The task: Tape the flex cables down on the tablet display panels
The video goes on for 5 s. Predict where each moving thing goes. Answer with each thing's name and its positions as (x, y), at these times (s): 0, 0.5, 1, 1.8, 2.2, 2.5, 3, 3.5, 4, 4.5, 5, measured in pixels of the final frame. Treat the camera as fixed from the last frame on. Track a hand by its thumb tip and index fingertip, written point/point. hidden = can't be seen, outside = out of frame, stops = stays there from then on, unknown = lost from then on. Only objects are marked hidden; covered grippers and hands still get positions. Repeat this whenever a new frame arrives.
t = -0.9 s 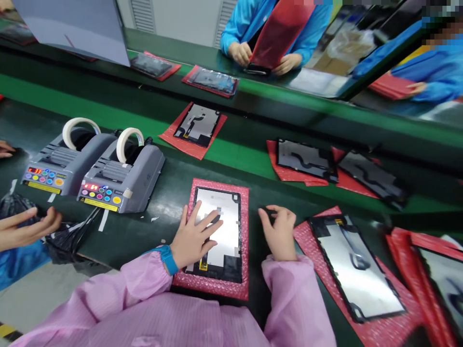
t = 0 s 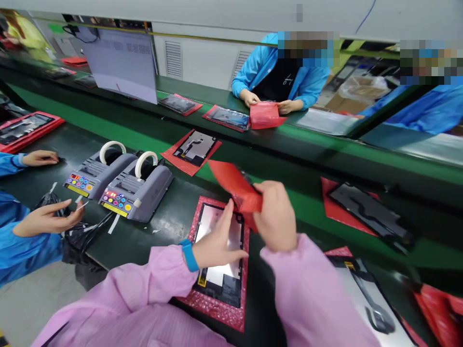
tablet display panel with flex cable: (247, 179) (230, 235) (260, 277) (218, 249) stops
red bubble-wrap sleeve: (234, 186) (208, 213) (215, 256) (223, 255) stops
small white tape strip: (114, 224) (114, 224) (114, 224) (116, 223) (53, 206) (58, 220) (134, 230) (186, 237) (194, 250) (195, 242) (212, 231)
small white tape strip: hidden hidden (78, 201) (78, 201) (81, 200) (102, 219) (203, 247) (201, 243) (208, 237) hidden hidden
left hand: (238, 249)/(235, 211) (216, 233)/(220, 225) (202, 233)/(197, 225) (106, 223)/(122, 231) (79, 198)/(71, 203) (103, 221)/(92, 213) (191, 276)/(203, 257) (183, 267)/(196, 249) (187, 270)/(201, 254) (189, 258)/(196, 238) (211, 250)/(217, 236)
right hand: (262, 200)/(254, 188) (260, 248)/(268, 231) (283, 309)/(283, 302) (240, 273)/(248, 271) (239, 270)/(245, 269) (239, 270)/(244, 263) (205, 258)/(206, 260) (203, 243)/(205, 246) (203, 236)/(211, 234) (202, 239)/(203, 243) (218, 226)/(221, 231)

